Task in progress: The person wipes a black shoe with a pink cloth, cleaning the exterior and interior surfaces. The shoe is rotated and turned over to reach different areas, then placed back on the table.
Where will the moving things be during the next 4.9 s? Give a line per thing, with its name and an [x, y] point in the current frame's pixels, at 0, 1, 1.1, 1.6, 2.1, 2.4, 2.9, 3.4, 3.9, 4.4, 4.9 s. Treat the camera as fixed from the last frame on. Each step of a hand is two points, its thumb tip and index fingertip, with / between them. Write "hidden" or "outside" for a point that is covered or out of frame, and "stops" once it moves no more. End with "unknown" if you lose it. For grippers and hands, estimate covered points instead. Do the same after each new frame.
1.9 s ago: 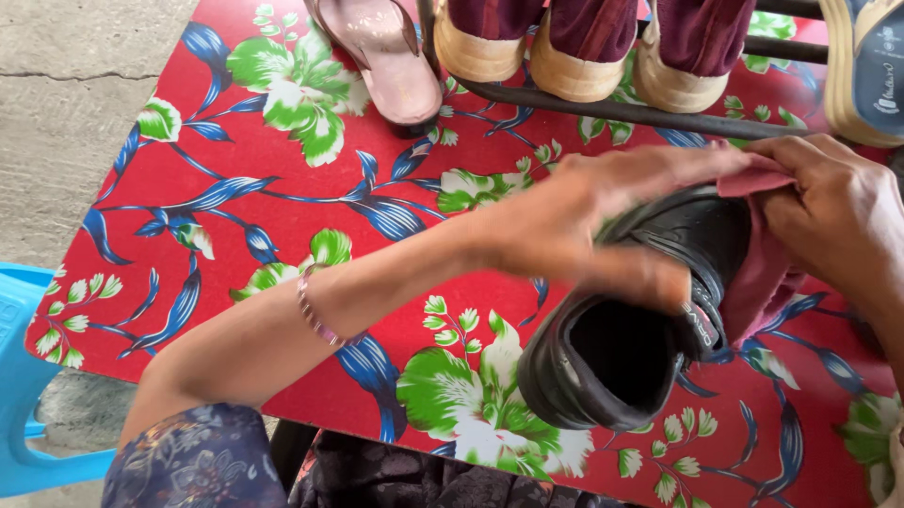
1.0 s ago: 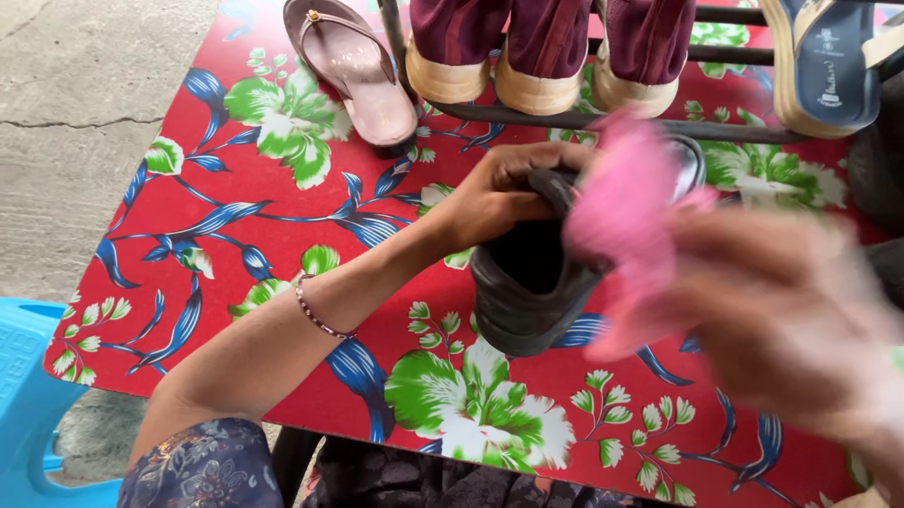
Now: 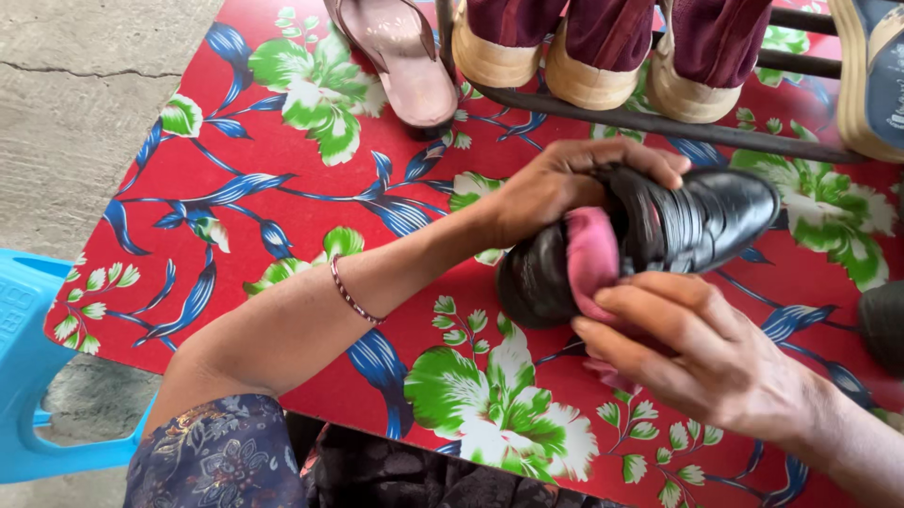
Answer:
black leather shoe: [650, 233] [621, 228] [628, 225] [645, 267] [703, 239] [676, 223] [625, 270] [633, 256] [625, 276] [570, 283] [589, 270]
pink cloth: [596, 275] [692, 246] [722, 234] [768, 232] [785, 242] [748, 212] [716, 232] [641, 290] [668, 230] [632, 288] [596, 326]
left hand: [608, 205]/[665, 182] [572, 198]/[643, 155] [578, 198]/[647, 154] [629, 237]/[685, 201] [663, 244]/[683, 163] [676, 243]/[679, 142] [644, 189]/[632, 210] [669, 216]/[665, 227] [632, 171]/[666, 161] [662, 179]/[635, 194] [702, 236]/[682, 181]
right hand: [613, 339]/[597, 317] [699, 266]/[706, 229] [702, 255]/[721, 216] [731, 209]/[741, 180] [773, 200]/[782, 178] [751, 203]/[746, 161] [733, 209]/[719, 199] [635, 348]/[619, 322] [673, 262]/[675, 223] [659, 337]/[647, 316] [634, 385]/[584, 341]

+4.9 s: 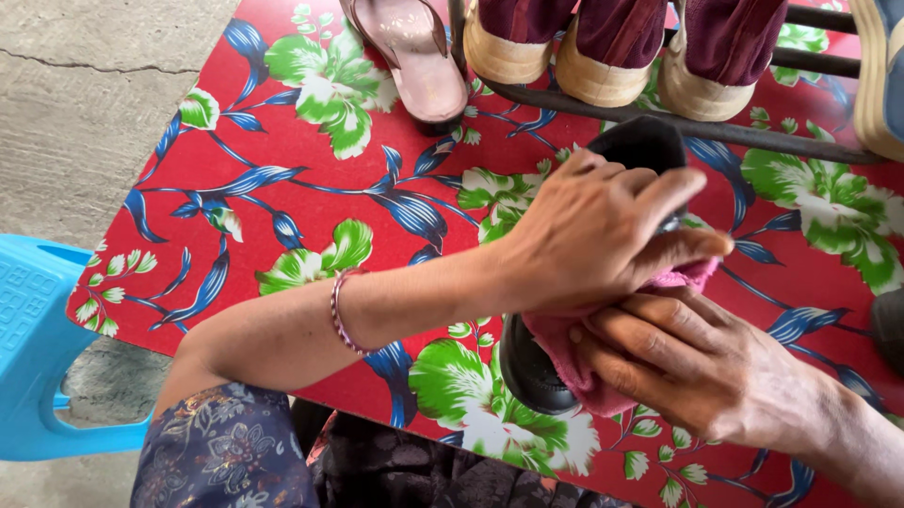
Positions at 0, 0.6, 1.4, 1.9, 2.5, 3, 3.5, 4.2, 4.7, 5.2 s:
black leather shoe: [593, 275] [583, 281] [579, 282] [583, 281] [579, 279] [581, 276] [572, 274] [569, 264] [586, 274] [593, 291]
pink cloth: [600, 332] [692, 254] [672, 255] [711, 228] [646, 277] [721, 212] [723, 235] [648, 257] [644, 291] [750, 194]
left hand: [709, 243]/[690, 187] [652, 158]/[640, 208] [655, 184]/[654, 197] [668, 185]/[656, 208] [652, 156]/[638, 197] [651, 166]/[653, 194] [640, 147]/[634, 196] [637, 139]/[637, 180] [665, 169]/[665, 208] [673, 221]/[653, 251]
right hand: [638, 392]/[587, 347] [713, 293]/[694, 269] [658, 322]/[651, 293] [702, 259]/[723, 218] [660, 333]/[644, 310] [728, 227]/[722, 174] [663, 285]/[667, 239] [668, 344]/[656, 238] [647, 383]/[624, 357] [717, 206]/[735, 178]

